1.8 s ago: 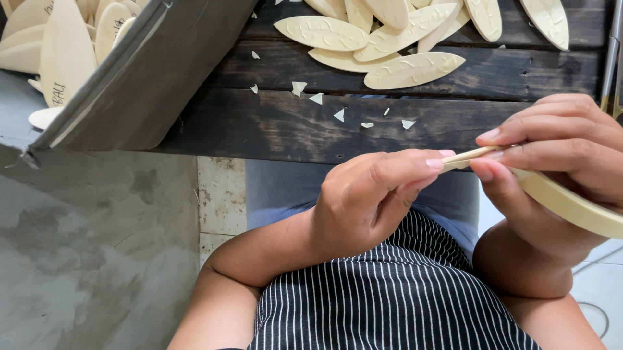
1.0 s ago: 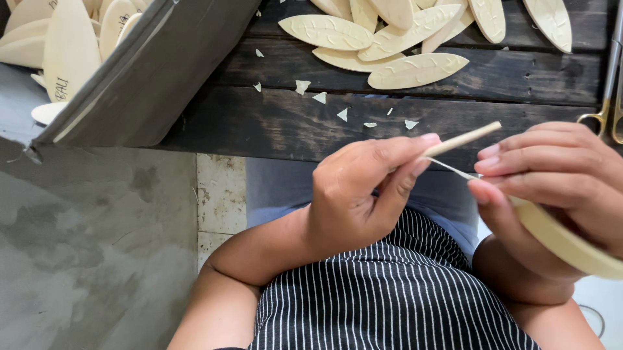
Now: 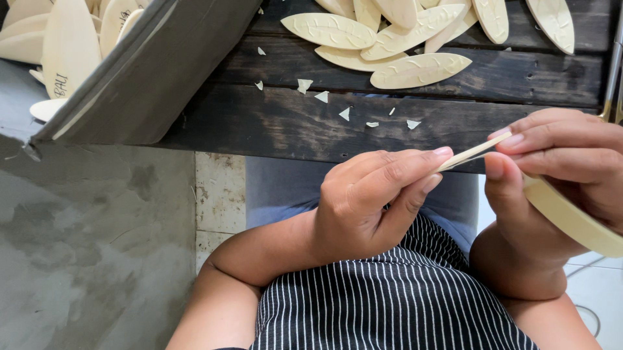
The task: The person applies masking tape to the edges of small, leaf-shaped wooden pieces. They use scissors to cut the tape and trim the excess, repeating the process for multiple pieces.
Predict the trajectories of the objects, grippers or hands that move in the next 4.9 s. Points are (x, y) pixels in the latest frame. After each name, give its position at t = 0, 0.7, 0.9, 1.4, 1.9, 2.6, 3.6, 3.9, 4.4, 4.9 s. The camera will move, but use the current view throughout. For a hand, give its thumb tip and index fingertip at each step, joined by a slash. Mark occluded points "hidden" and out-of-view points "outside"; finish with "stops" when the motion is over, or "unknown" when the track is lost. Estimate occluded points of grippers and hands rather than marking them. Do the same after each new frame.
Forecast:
leaf-shaped wooden piece: (461, 157) (461, 154) (461, 154) (454, 149) (424, 164) (442, 171) (434, 171) (414, 174) (436, 185) (410, 158)
masking tape roll: (579, 212) (576, 209) (577, 210) (572, 193) (568, 200) (594, 226) (582, 213) (579, 218) (593, 234) (582, 192)
left hand: (433, 178)/(444, 157) (430, 178)/(442, 156) (431, 178)/(443, 156) (424, 171)/(441, 151) (437, 175)/(445, 152) (444, 176)/(449, 168) (438, 179)/(451, 165) (448, 183)/(453, 171) (453, 190)/(454, 181) (446, 158)/(443, 153)
right hand: (493, 150)/(520, 166) (493, 143)/(517, 163) (490, 142)/(517, 164) (487, 139)/(543, 114) (456, 140)/(487, 148) (466, 171)/(491, 175) (469, 170)/(518, 160) (456, 177)/(509, 170) (468, 175)/(488, 184) (462, 145)/(476, 150)

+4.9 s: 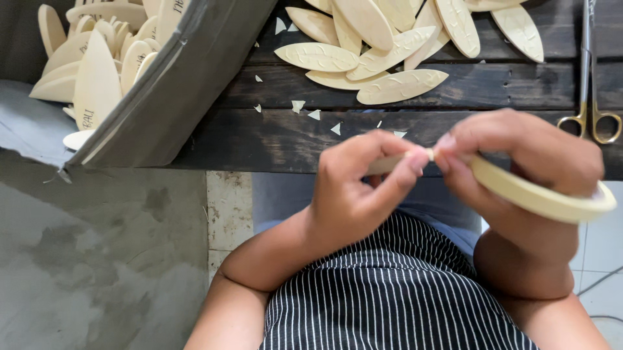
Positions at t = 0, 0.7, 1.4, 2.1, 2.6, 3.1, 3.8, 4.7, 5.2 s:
leaf-shaped wooden piece: (389, 164) (384, 150) (379, 136) (379, 132) (380, 133) (379, 134) (375, 132) (367, 114) (379, 96)
masking tape roll: (541, 185) (529, 166) (512, 148) (535, 133) (538, 143) (533, 162) (524, 144) (477, 150) (528, 126)
left hand: (419, 162)/(418, 158) (411, 144)/(416, 140) (410, 125)/(400, 139) (410, 121)/(414, 127) (408, 122)/(413, 122) (407, 122)/(412, 123) (409, 121)/(403, 127) (397, 100)/(393, 117) (378, 74)/(406, 55)
right hand: (435, 150)/(448, 153) (431, 130)/(444, 134) (417, 117)/(423, 117) (434, 106)/(440, 113) (435, 107)/(441, 114) (431, 113)/(441, 118) (424, 107)/(432, 113) (412, 100)/(416, 108) (438, 106)/(431, 104)

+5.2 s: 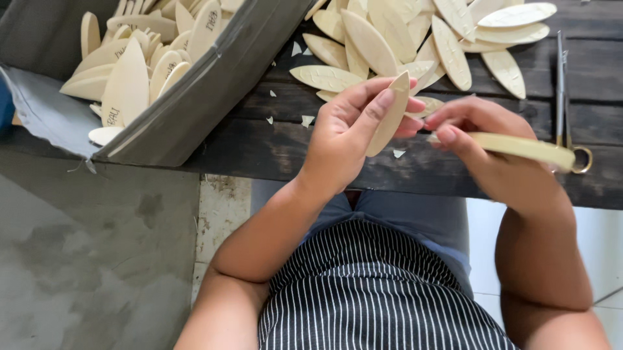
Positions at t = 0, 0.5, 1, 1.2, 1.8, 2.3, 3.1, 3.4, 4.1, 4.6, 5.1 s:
leaf-shaped wooden piece: (388, 115) (414, 7) (422, 2) (421, 7) (414, 17) (403, 23) (383, 37) (367, 106) (345, 158) stops
masking tape roll: (516, 150) (488, 56) (510, 58) (512, 56) (503, 58) (502, 55) (498, 73) (440, 131) (426, 140) stops
gold-handled scissors: (564, 105) (564, 105) (564, 105) (564, 105) (564, 105) (564, 105) (564, 105) (564, 105) (563, 155) (514, 202) (459, 191)
left hand: (389, 96)/(413, 82) outside outside (435, 8)/(427, 13) outside (441, 34)/(420, 25) (422, 56)/(407, 41) (400, 114)/(383, 111) (374, 158)/(359, 161) stops
right hand: (438, 129)/(432, 126) (412, 44)/(413, 45) (433, 39)/(438, 59) (435, 40)/(434, 52) (428, 51)/(427, 58) outside/(447, 18) (454, 68)/(424, 84) (481, 129)/(454, 106) (558, 211)/(577, 193) (557, 258)/(522, 236) (513, 224)/(478, 225)

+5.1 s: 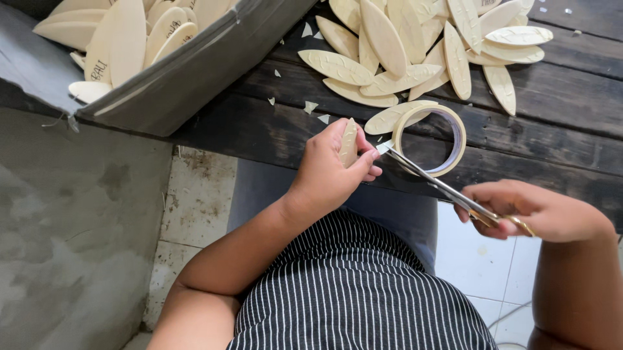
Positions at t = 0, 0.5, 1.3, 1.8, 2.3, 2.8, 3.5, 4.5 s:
leaf-shaped wooden piece: (348, 145) (345, 143) (339, 141) (280, 124) (282, 126) (339, 152) outside (439, 2)
masking tape roll: (429, 140) (429, 140) (429, 140) (429, 140) (429, 140) (426, 135) (618, 27) (574, 50)
gold-handled scissors: (456, 194) (447, 189) (449, 183) (543, 163) (533, 139) (526, 133) hidden hidden
left hand: (376, 151)/(363, 152) (374, 149)/(362, 149) (364, 144)/(357, 146) (314, 122)/(294, 135) (299, 127)/(296, 128) (359, 152)/(352, 154) outside (484, 20)/(456, 2)
right hand: (503, 230)/(464, 228) (491, 222)/(460, 220) (484, 222)/(476, 224) (534, 199)/(542, 195) (523, 179)/(550, 160) (390, 139)/(403, 136) outside/(577, 11) (499, 28)/(502, 9)

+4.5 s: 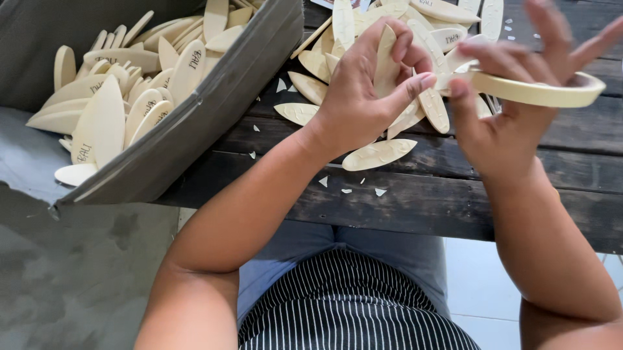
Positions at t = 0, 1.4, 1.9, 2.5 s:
leaf-shaped wooden piece: (386, 63) (437, 74) (443, 77) (447, 78)
masking tape roll: (531, 89) (519, 90) (524, 90) (526, 87)
left hand: (432, 75)/(401, 63) (425, 74)/(435, 49) (419, 76)/(443, 58) (431, 81)/(453, 67)
right hand: (452, 77)/(455, 56) (450, 74)/(453, 69) (456, 73)/(456, 74) (443, 81)/(451, 86)

